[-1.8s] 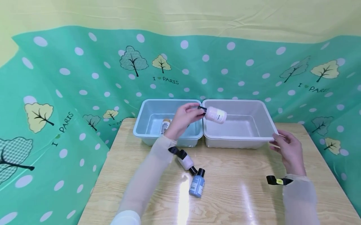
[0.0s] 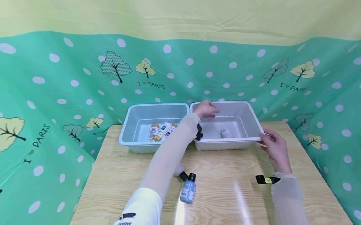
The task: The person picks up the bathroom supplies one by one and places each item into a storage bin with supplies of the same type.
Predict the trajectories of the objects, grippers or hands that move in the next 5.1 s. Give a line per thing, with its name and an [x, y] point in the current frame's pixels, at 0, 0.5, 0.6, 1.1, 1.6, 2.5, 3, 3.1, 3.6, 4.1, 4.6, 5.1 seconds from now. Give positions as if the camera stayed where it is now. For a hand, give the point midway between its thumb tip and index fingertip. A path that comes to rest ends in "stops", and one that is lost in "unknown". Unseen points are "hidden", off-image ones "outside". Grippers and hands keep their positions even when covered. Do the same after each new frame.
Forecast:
pale pink bottle with black cap: [180, 172] [180, 172] [180, 172] [180, 172] [180, 172] [176, 170] [176, 169] [176, 170] [175, 170] [174, 168] [185, 164] [200, 145]
left hand: [217, 109] [217, 109] [212, 114] [181, 154] [167, 169] [171, 162] [173, 161] [173, 161] [171, 162] [171, 163] [181, 157] [196, 137]

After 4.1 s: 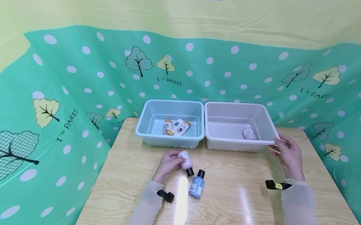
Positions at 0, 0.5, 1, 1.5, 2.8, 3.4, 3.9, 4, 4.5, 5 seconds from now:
pale pink bottle with black cap: [186, 162] [198, 158] [214, 141] [227, 116] [233, 116] [239, 127] stops
left hand: [182, 158] [193, 153] [210, 134] [224, 109] [232, 110] [233, 108] [233, 107] [229, 109] [207, 126] [197, 148]

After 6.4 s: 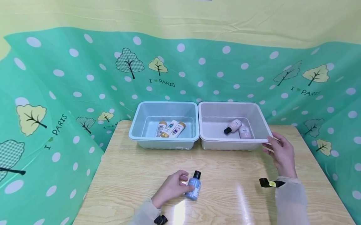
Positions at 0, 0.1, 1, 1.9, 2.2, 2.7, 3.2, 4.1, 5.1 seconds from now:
blue bottle with black cap: [193, 186] [193, 186] [194, 185] [195, 181] [198, 172] [204, 158] [214, 135] [226, 108] [220, 128]
left hand: [189, 183] [190, 184] [192, 186] [192, 181] [195, 172] [201, 157] [212, 133] [226, 106] [227, 112]

